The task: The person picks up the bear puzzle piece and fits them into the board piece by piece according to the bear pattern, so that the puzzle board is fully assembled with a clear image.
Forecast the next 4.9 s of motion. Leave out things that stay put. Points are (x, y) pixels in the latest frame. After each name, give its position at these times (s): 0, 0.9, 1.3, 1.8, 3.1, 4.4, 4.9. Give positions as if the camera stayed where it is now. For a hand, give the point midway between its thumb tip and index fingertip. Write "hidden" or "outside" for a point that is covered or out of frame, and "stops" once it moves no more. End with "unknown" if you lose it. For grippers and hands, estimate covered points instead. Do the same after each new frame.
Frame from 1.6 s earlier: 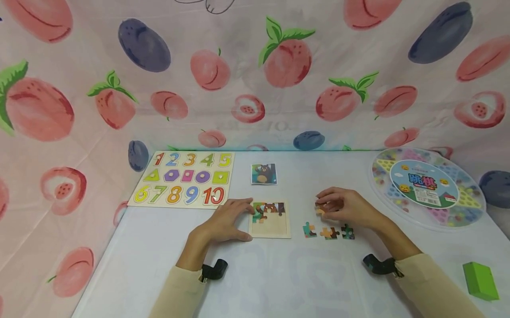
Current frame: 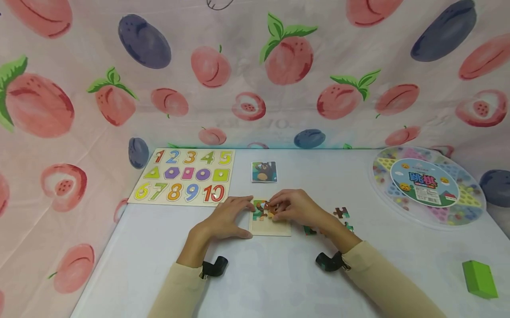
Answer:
right hand: (272, 212) (268, 215) (268, 217) (270, 216) (275, 212) (347, 210) (344, 213)

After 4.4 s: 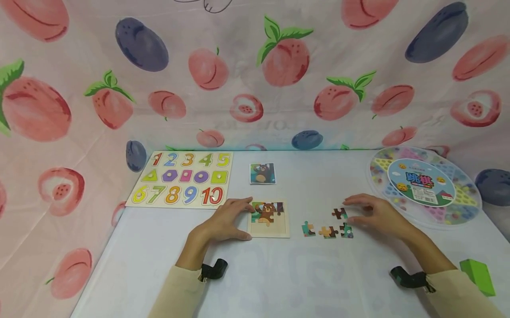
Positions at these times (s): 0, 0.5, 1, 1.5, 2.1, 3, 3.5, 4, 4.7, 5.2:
dark brown and teal puzzle piece: (339, 214) (339, 213) (339, 213) (341, 211) (333, 199) (289, 210) (281, 214) stops
right hand: (345, 211) (342, 214) (343, 214) (344, 211) (337, 200) (292, 211) (282, 216) stops

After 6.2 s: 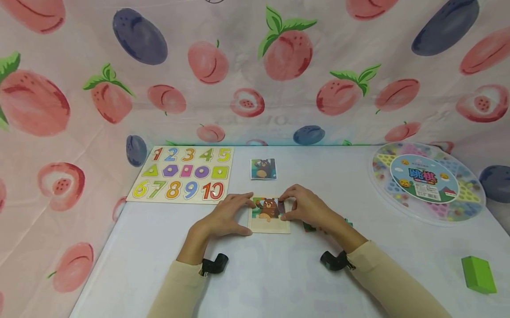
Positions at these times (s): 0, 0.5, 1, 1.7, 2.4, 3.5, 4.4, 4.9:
teal and tan corner puzzle piece: (309, 227) (309, 227) (309, 227) (309, 225) (301, 217) (264, 217) (260, 221) (258, 222)
right hand: (281, 210) (290, 207) (307, 224) (307, 227) (301, 219) (267, 219) (259, 224) (259, 223)

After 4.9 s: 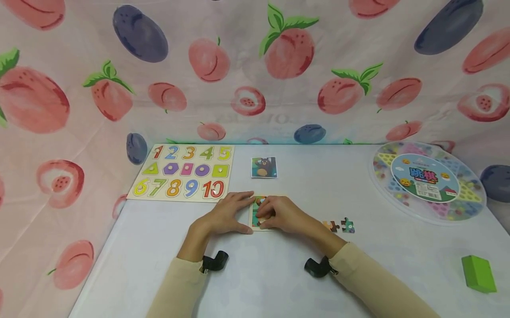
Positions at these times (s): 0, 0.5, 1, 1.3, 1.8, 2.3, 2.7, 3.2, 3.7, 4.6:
tan and brown bear belly puzzle piece: (331, 226) (331, 226) (331, 226) (331, 226) (331, 226) (331, 226) (331, 226) (330, 228) (331, 228) (312, 213)
right hand: (259, 222) (259, 221) (262, 219) (272, 213) (312, 214) (329, 224) (329, 228) (330, 229) (331, 228) (315, 215)

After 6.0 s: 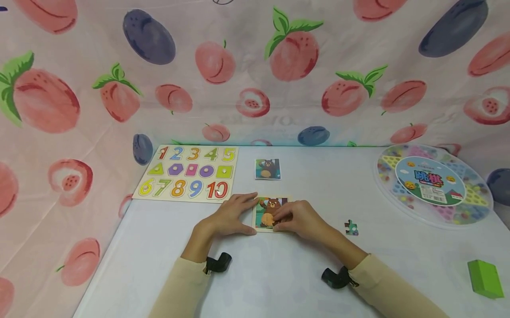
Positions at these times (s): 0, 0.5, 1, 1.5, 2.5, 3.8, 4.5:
right hand: (274, 224) (274, 225) (274, 225) (275, 224) (327, 210) (354, 227) (354, 228)

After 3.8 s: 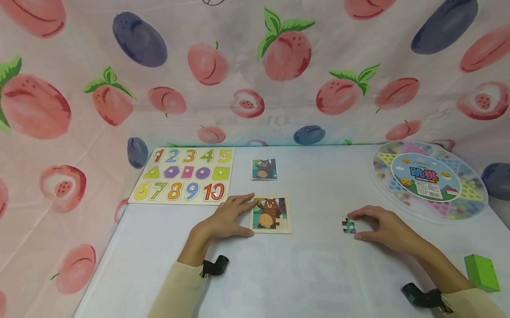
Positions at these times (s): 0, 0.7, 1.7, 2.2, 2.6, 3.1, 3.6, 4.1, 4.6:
teal and purple corner puzzle piece: (349, 226) (349, 226) (343, 222) (320, 216) (295, 215) (282, 221) stops
right hand: (351, 225) (351, 227) (347, 222) (323, 218) (299, 217) (285, 222) (284, 225) stops

